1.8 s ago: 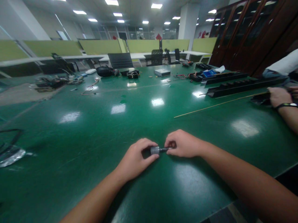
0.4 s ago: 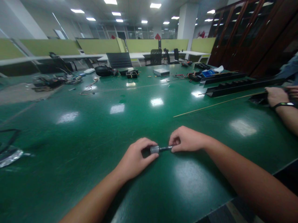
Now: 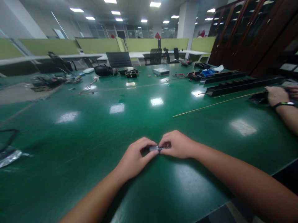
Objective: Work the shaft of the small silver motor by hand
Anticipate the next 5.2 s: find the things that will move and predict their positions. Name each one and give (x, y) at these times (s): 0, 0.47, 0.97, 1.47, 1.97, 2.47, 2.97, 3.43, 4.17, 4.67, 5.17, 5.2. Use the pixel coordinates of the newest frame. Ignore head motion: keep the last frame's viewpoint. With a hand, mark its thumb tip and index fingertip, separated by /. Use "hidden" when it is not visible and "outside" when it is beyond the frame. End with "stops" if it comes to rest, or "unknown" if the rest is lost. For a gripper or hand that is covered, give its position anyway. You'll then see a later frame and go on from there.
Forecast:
right hand: (161, 153)/(159, 150) (162, 154)/(160, 150) (164, 154)/(162, 150) (167, 153)/(165, 150) (171, 152)/(169, 150) (175, 152)/(173, 149) (167, 153)/(166, 151) (161, 153)/(160, 151) (161, 154)/(159, 151) (163, 154)/(161, 152) (167, 154)/(165, 152) (167, 154)/(165, 152)

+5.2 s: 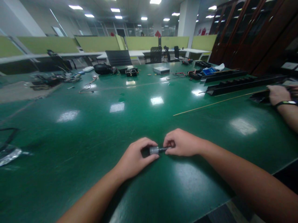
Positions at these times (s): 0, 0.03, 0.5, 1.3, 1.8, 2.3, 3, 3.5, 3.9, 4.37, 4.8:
right hand: (167, 153)/(165, 151) (167, 153)/(165, 151) (172, 152)/(170, 150) (163, 154)/(162, 151) (161, 153)/(160, 150) (162, 154)/(161, 150) (166, 153)/(164, 150) (168, 152)/(166, 149) (172, 151)/(169, 149) (176, 150)/(173, 148) (164, 153)/(163, 151)

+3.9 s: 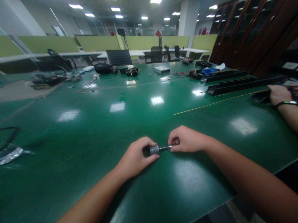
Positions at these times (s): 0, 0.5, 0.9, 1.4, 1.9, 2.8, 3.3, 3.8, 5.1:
right hand: (172, 150)/(170, 149) (176, 150)/(174, 147) (165, 153)/(163, 150) (161, 153)/(160, 149) (162, 153)/(161, 150) (170, 151)/(168, 149) (176, 150)/(174, 146) (160, 152)/(159, 150) (164, 152)/(161, 150)

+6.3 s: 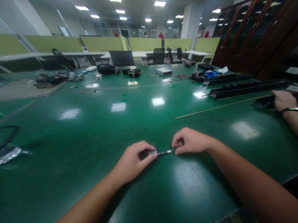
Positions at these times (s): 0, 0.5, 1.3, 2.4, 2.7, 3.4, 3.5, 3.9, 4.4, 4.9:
right hand: (175, 156)/(173, 151) (160, 156)/(158, 153) (163, 156)/(160, 153) (174, 154)/(172, 150) (174, 154)/(172, 150) (161, 158)/(159, 154) (161, 158)/(160, 154) (163, 160)/(162, 155) (167, 155)/(166, 152) (175, 153)/(173, 149)

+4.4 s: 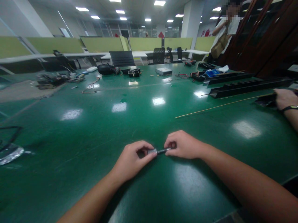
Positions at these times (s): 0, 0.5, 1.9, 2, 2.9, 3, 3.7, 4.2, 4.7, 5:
right hand: (167, 154)/(166, 151) (175, 152)/(174, 148) (162, 152)/(156, 145) (162, 153)/(157, 148) (164, 153)/(161, 151) (164, 153)/(161, 151) (169, 152)/(166, 150) (172, 151)/(169, 149) (175, 150)/(172, 147) (169, 151)/(167, 149)

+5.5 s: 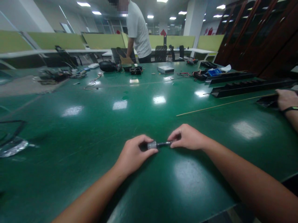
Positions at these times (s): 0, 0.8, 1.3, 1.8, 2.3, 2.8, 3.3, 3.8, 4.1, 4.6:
left hand: (156, 150)/(154, 144) (159, 152)/(157, 151) (159, 153)/(156, 151) (159, 152)/(156, 150) (158, 152)/(156, 150) (159, 152)/(157, 150) (156, 152)/(156, 150) (156, 152)/(157, 143) (157, 152)/(157, 145) (157, 153)/(156, 146)
right hand: (170, 147)/(167, 143) (162, 152)/(161, 150) (163, 152)/(162, 150) (166, 151)/(164, 149) (170, 151)/(168, 148) (177, 149)/(174, 146) (166, 150)/(164, 148) (161, 149)/(158, 147) stops

